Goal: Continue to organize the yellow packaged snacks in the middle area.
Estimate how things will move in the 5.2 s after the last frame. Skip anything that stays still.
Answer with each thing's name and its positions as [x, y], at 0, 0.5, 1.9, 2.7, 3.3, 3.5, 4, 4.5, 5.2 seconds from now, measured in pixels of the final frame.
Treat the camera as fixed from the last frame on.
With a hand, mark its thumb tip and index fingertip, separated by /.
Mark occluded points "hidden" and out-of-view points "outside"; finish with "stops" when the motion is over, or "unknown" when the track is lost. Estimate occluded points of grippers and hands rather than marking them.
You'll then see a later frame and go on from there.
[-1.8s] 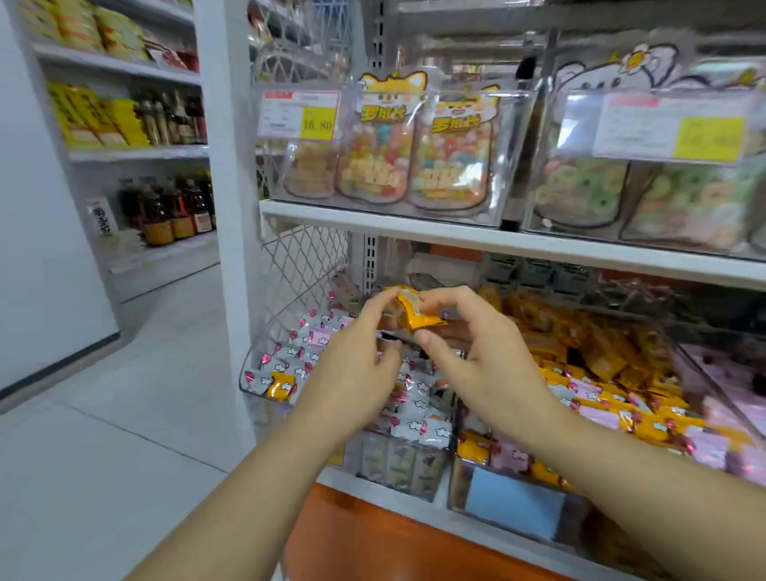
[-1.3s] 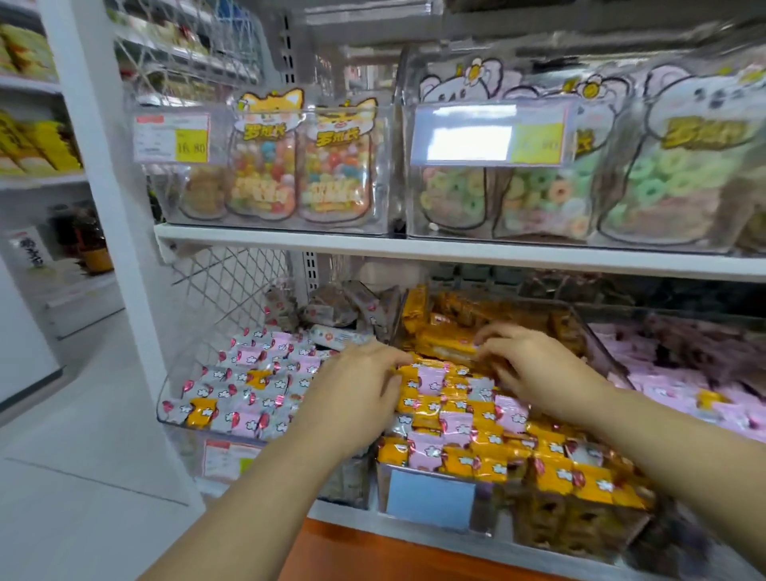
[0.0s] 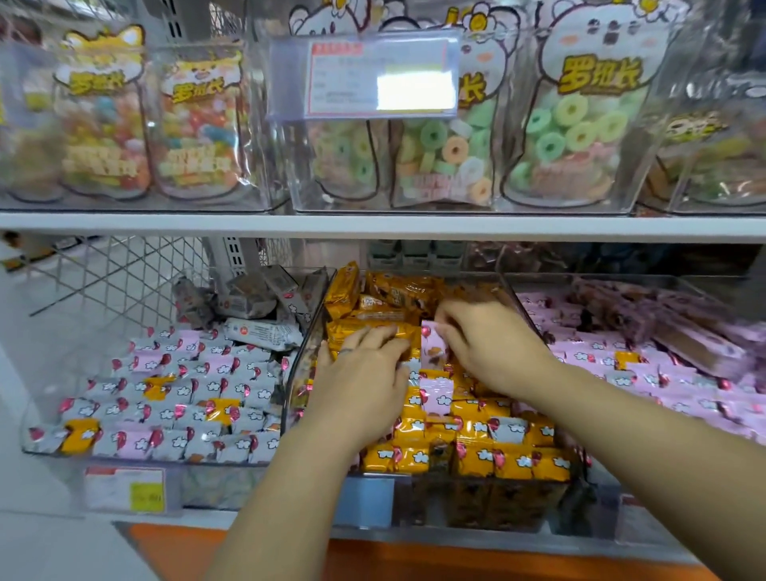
pink snack packet: [433, 344] [547, 309] [569, 307] stops
yellow snack packet: [627, 358] hidden [621, 357] [675, 317] [542, 302] [477, 299] [483, 300] stops
yellow snack packet: hidden hidden hidden hidden hidden hidden [581, 378] [578, 375] [516, 332]
left hand: [408, 355]/[412, 325] [472, 341]/[476, 316] [580, 347]/[585, 331] [617, 356]/[614, 330] [524, 351]/[525, 321] [463, 367]/[465, 338] [519, 363]/[523, 332] [591, 379]/[585, 333] [485, 344]/[490, 295]
right hand: [433, 318]/[435, 324] [586, 308]/[588, 314] [635, 340]/[629, 343] [699, 281]/[694, 283] [550, 330]/[540, 307] [491, 325]/[471, 300] [577, 331]/[555, 322] [558, 342]/[559, 348] [550, 334]/[548, 333]

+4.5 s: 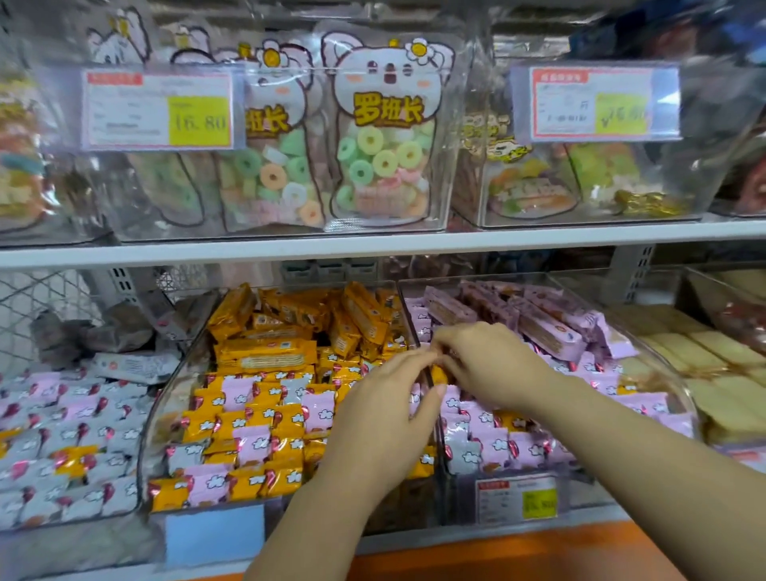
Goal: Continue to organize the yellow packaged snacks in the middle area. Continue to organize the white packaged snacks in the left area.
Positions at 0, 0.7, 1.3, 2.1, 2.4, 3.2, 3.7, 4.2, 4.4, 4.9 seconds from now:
yellow snack packet: [438, 375] [359, 344] [289, 324] [275, 324] stops
white snack packet: hidden hidden hidden hidden [377, 365] [241, 373] [99, 336] [60, 331] hidden hidden
pink snack packet: hidden hidden hidden hidden hidden hidden hidden [11, 390] [11, 390] outside
left hand: [447, 378]/[445, 335] [353, 355]/[356, 308] [290, 326]/[274, 288] [375, 359]/[376, 346] [364, 345]/[374, 348] [169, 327]/[183, 333] outside outside outside outside
right hand: [431, 344]/[435, 348] [393, 342]/[389, 342] [403, 352]/[394, 345] [406, 364]/[394, 360] [407, 365]/[397, 364] [277, 408]/[272, 365] [109, 355]/[122, 338] [82, 334]/[59, 309] [25, 361]/[28, 359] [16, 323]/[29, 325]

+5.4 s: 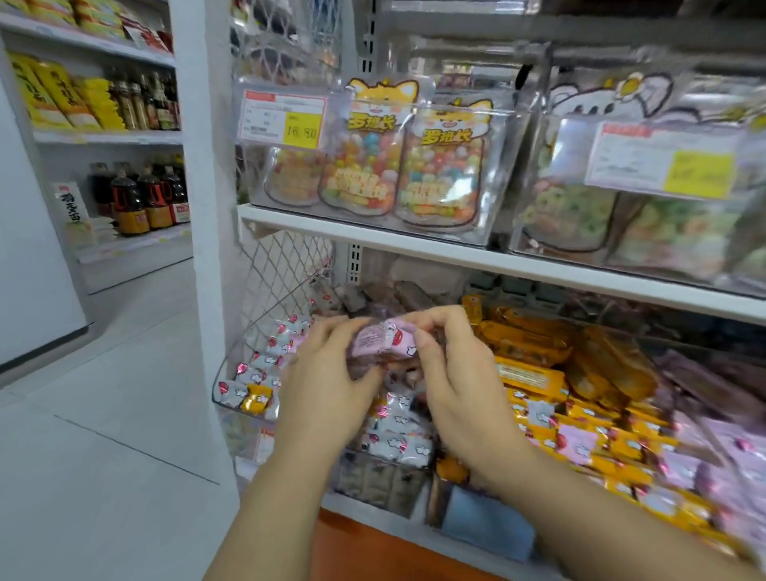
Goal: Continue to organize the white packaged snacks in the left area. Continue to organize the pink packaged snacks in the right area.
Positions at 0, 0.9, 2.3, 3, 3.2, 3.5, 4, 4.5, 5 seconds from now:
pink snack packet: [385, 340] [736, 388] hidden hidden hidden hidden hidden hidden hidden
white snack packet: hidden hidden [765, 383] [388, 326] [348, 323] [327, 322] stops
pink snack packet: hidden hidden hidden hidden hidden [358, 360] [363, 350] [397, 324] [589, 378]
left hand: [379, 367]/[374, 316] [727, 457]/[720, 429] [753, 459]/[711, 380] [364, 367]/[380, 329] [300, 371]/[317, 337] [294, 368]/[308, 337] [332, 364]/[341, 344] [382, 355]/[369, 303] [546, 391]/[556, 351]
right hand: [413, 324]/[404, 330] [730, 416]/[730, 382] outside [402, 346]/[398, 325] [368, 336]/[351, 321] [364, 337]/[339, 334] [367, 330]/[366, 335] [426, 298]/[422, 307] [623, 383]/[630, 366]

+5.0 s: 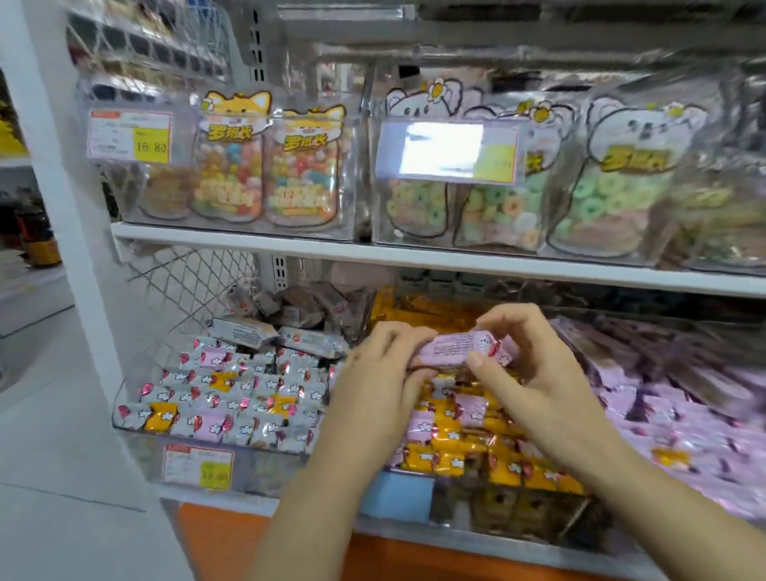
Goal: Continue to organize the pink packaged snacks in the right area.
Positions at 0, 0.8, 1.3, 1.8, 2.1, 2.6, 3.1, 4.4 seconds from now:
pink snack packet: [461, 349] [683, 373] [640, 376] [607, 384] [603, 379] [603, 379] [603, 379] hidden
white snack packet: hidden hidden hidden hidden hidden hidden [736, 414] [661, 371]
left hand: [428, 366]/[435, 328] [608, 408]/[613, 396] [615, 413]/[621, 406] [643, 410]/[647, 410] [725, 412]/[724, 409] [725, 405]/[710, 408] [725, 391]/[729, 402] [591, 318]/[605, 325]
right hand: [465, 348]/[472, 332] [741, 396]/[747, 387] [699, 401]/[713, 395] [701, 410]/[672, 367] outside outside outside [665, 403]/[700, 375]

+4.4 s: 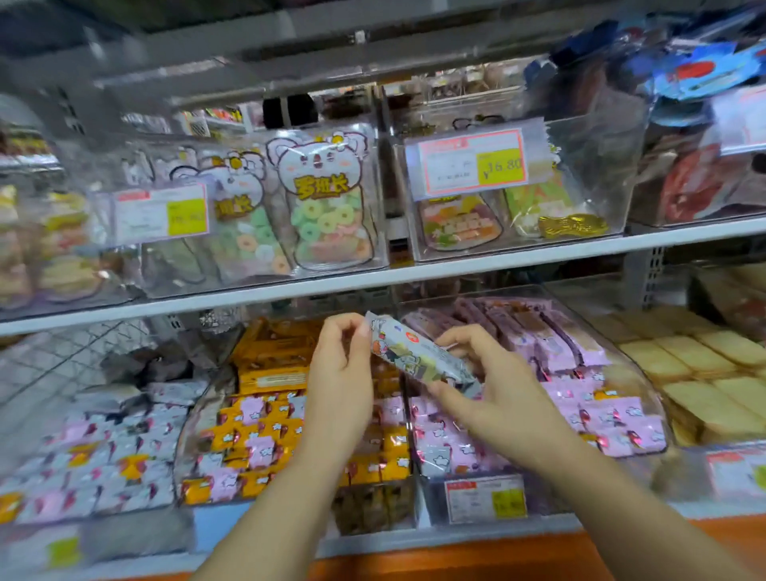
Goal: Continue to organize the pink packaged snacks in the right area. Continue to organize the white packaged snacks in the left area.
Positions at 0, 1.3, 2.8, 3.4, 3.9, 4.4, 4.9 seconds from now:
white snack packet: [419, 355] [139, 357] hidden hidden hidden hidden hidden
pink snack packet: hidden hidden [112, 423] [381, 396] [479, 348] [528, 367] [480, 367]
left hand: [365, 320]/[374, 324] [43, 469]/[57, 447] [122, 444]/[106, 399] [354, 409]/[361, 359] [437, 381]/[448, 359] [527, 382]/[535, 370] [601, 395]/[581, 403]
right hand: [427, 382]/[432, 353] [120, 373]/[139, 356] [93, 409]/[81, 418] [375, 416]/[363, 391] [512, 358]/[510, 341] [622, 380]/[614, 373] [608, 373]/[591, 372]

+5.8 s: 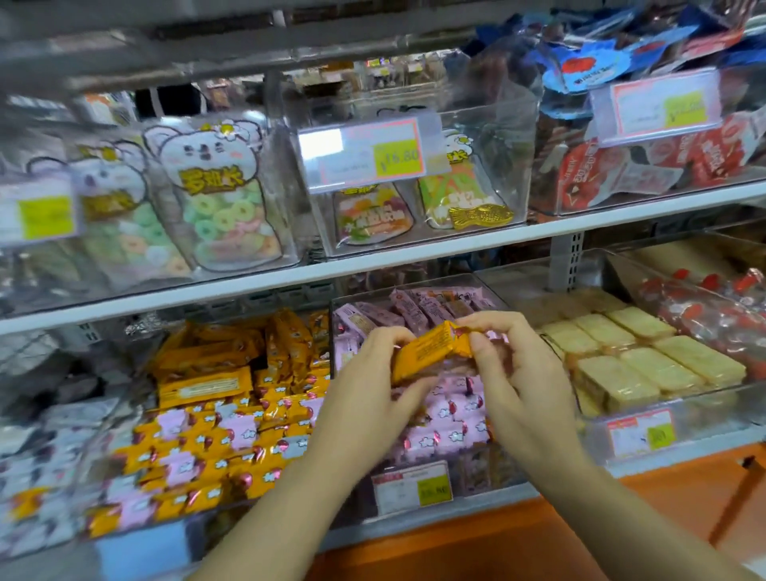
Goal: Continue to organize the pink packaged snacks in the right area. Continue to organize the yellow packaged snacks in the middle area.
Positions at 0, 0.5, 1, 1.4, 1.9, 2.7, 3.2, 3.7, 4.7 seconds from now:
yellow snack packet: [431, 351] [270, 373] [287, 380] stops
pink snack packet: hidden hidden [307, 414] [302, 407] [361, 317] [418, 316] stops
yellow snack packet: [408, 418] [408, 418] [408, 418] [408, 418] [408, 418] [407, 419] [408, 418] [395, 397] [249, 346]
left hand: [445, 380]/[424, 343] [210, 410]/[211, 373] [225, 422]/[241, 398] [266, 422]/[280, 393] [287, 409]/[301, 387] [353, 413]/[363, 396] [383, 435]/[384, 415] [384, 434]/[383, 411] [171, 398]/[183, 374]
right hand: [474, 329]/[458, 327] [267, 379]/[263, 355] [284, 375]/[281, 374] [291, 376]/[294, 380] [391, 312]/[387, 307] [402, 408]/[400, 403] [400, 399]/[399, 402] [398, 360]/[399, 369] [267, 361]/[256, 336]

